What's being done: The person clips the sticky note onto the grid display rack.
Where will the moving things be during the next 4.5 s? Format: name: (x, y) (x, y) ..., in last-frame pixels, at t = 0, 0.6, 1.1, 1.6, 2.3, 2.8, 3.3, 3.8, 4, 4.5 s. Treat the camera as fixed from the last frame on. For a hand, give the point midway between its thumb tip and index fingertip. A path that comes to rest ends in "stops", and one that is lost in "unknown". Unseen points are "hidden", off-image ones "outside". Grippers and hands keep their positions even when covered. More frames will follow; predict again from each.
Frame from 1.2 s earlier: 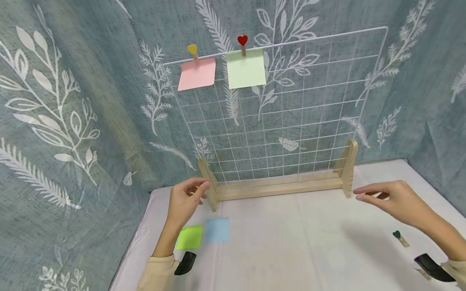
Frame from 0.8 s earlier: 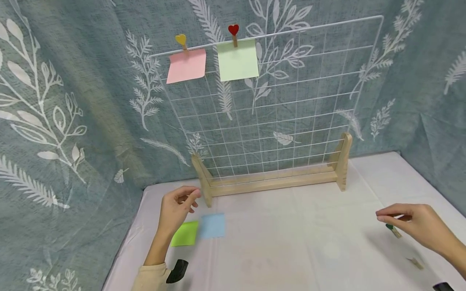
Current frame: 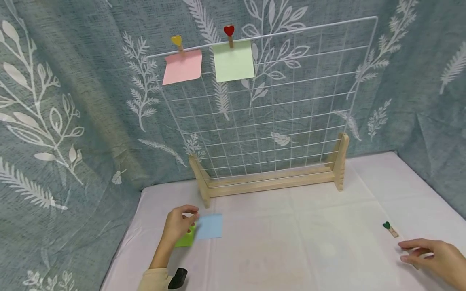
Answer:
light blue sticky note: (210, 226) (210, 226) (213, 226) (216, 224) (217, 224) (222, 217) (229, 207) (232, 196) (237, 189) (246, 175)
wooden clip with pale lavender heart: (406, 255) (406, 255) (403, 259) (382, 248) (363, 232) (357, 212) (359, 198) (357, 180) (353, 168) (343, 149)
left hand: (192, 210) (193, 217) (195, 215) (195, 213) (197, 211) (202, 203) (208, 194) (210, 182) (215, 175) (221, 161)
right hand: (385, 248) (381, 249) (381, 257) (359, 240) (343, 226) (337, 205) (338, 190) (335, 172) (332, 163) (321, 144)

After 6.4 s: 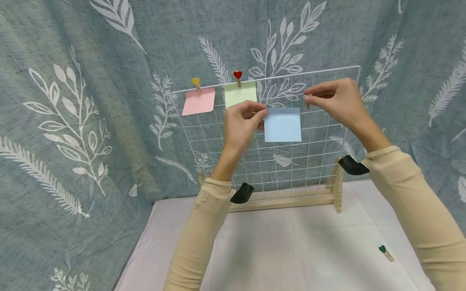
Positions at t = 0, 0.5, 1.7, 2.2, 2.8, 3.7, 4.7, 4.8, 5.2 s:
light blue sticky note: (282, 124) (287, 114) (285, 93) (286, 92) (285, 94) stops
wooden clip with pale lavender heart: (307, 100) (304, 86) (287, 69) (282, 71) stops
left hand: (258, 112) (261, 103) (258, 87) (259, 85) (259, 82) stops
right hand: (293, 97) (290, 83) (275, 66) (271, 68) stops

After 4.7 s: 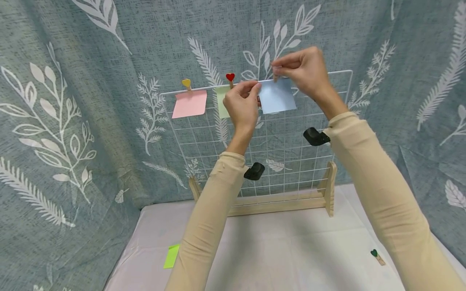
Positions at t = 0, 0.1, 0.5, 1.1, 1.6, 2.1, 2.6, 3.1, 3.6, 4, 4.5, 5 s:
left hand: (249, 84) (249, 85) (249, 84) (249, 87) (247, 91) (245, 107) (229, 136) (222, 168) (219, 194) (209, 207) (198, 226) (179, 236)
right hand: (262, 70) (263, 70) (261, 73) (263, 73) (276, 74) (285, 100) (296, 136) (303, 167) (311, 194) (329, 217) (346, 235) (356, 238)

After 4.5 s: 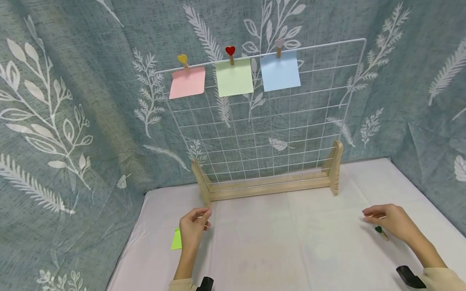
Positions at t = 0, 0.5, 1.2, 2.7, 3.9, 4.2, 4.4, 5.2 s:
neon green sticky note: (178, 239) (178, 239) (188, 234) (219, 216) (285, 166) (296, 155) (309, 139) (333, 85)
wooden clip with dark green heart: (382, 232) (382, 232) (383, 227) (383, 203) (372, 152) (375, 139) (370, 121) (365, 53)
left hand: (202, 208) (184, 218) (169, 226) (196, 202) (251, 153) (261, 141) (271, 127) (296, 74)
right hand: (350, 213) (360, 216) (366, 224) (362, 197) (351, 145) (351, 132) (347, 115) (344, 49)

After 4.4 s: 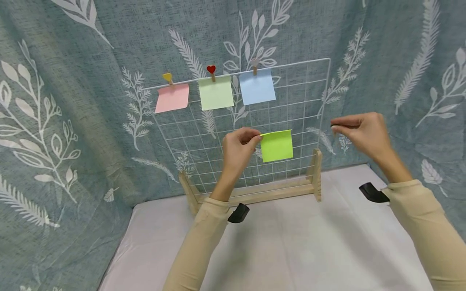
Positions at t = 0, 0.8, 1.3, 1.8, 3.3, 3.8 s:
neon green sticky note: (277, 145) (297, 98) (301, 87) (303, 79) (298, 78) (297, 79)
wooden clip with dark green heart: (334, 129) (324, 71) (308, 56) (299, 56) stops
left hand: (251, 136) (270, 88) (273, 77) (272, 73) (273, 74) (273, 80)
right hand: (319, 124) (310, 66) (295, 52) (287, 53) (292, 54) (292, 72)

